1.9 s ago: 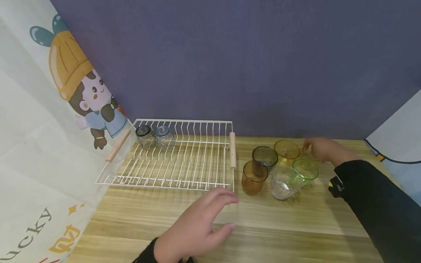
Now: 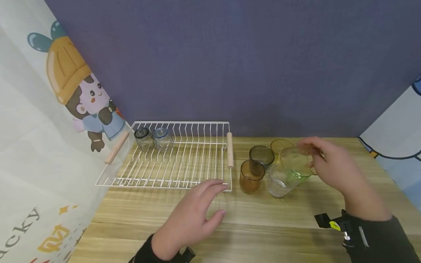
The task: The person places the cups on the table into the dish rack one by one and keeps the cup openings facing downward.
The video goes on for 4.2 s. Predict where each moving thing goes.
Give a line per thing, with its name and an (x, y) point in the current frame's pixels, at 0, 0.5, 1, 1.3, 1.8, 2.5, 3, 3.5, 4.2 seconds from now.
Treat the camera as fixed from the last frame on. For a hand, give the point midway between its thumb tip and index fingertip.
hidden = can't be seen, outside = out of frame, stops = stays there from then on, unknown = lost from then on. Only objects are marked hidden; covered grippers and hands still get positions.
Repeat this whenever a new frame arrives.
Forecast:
pale yellow glass cup: (296, 161) (281, 174) (262, 182) (253, 188) (245, 192) (229, 200) (227, 205) (226, 206) (214, 198)
left hand: (228, 200) (227, 199) (228, 200) (229, 199) (227, 196) (230, 200) (231, 204) (230, 205) (218, 197)
right hand: (310, 146) (291, 158) (272, 169) (262, 175) (254, 179) (241, 185) (243, 193) (238, 192) (242, 185)

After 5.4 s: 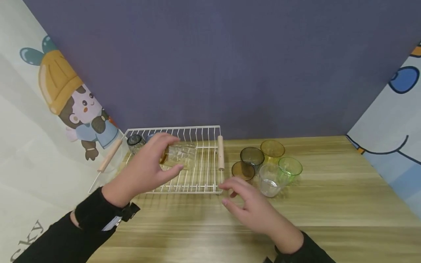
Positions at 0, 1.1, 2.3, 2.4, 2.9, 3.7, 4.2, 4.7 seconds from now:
pale yellow glass cup: (179, 156) (182, 137) (180, 140) (180, 140) (181, 141) (177, 142) stops
left hand: (182, 154) (182, 137) (181, 143) (180, 144) (181, 145) (185, 132) (195, 136) (196, 153)
right hand: (222, 195) (227, 199) (228, 199) stops

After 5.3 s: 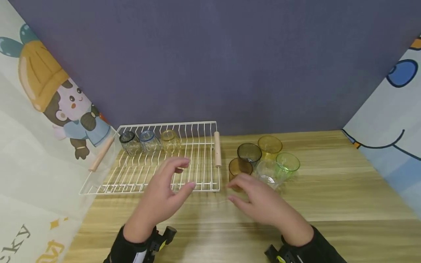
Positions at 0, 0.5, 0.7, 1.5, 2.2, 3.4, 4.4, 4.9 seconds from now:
left hand: (192, 174) (198, 181) (201, 183) (203, 183) (203, 183) (206, 185) (209, 188) (211, 190)
right hand: (230, 195) (233, 191) (238, 188) (280, 166) (291, 149) (292, 156) unknown

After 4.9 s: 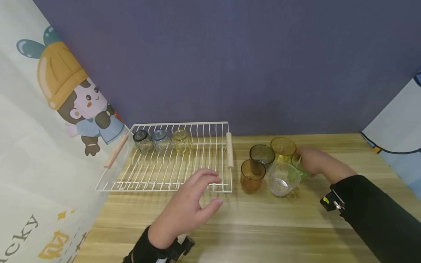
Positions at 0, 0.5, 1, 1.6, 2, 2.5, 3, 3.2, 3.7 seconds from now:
green glass cup: hidden (306, 169) (308, 166) (315, 165) (315, 167) (286, 174) (263, 184) (260, 187) (244, 190)

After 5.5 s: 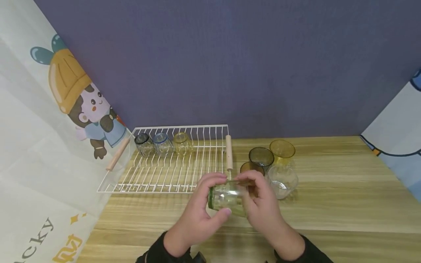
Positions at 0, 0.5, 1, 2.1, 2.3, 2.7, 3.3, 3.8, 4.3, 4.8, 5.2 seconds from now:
green glass cup: (228, 198) (228, 199) (223, 193) (211, 167) (208, 159) (206, 149) (206, 142) (209, 141) (209, 141) stops
left hand: (230, 197) (231, 198) (225, 192) (213, 165) (211, 157) (210, 146) (209, 139) (211, 140) stops

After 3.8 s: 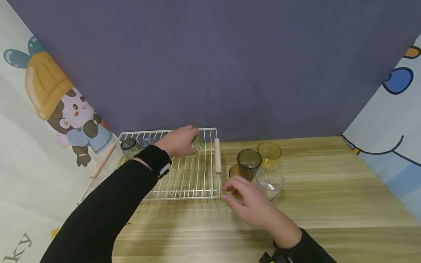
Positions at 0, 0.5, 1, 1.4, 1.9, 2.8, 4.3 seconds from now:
green glass cup: (197, 144) (198, 144) (198, 147) (198, 148) (199, 149) hidden (187, 146)
left hand: (200, 143) (202, 144) (200, 146) (200, 146) (200, 146) (216, 144) (206, 189)
right hand: (224, 197) (224, 197) (224, 196) (224, 198) (223, 198) (222, 197) (245, 176)

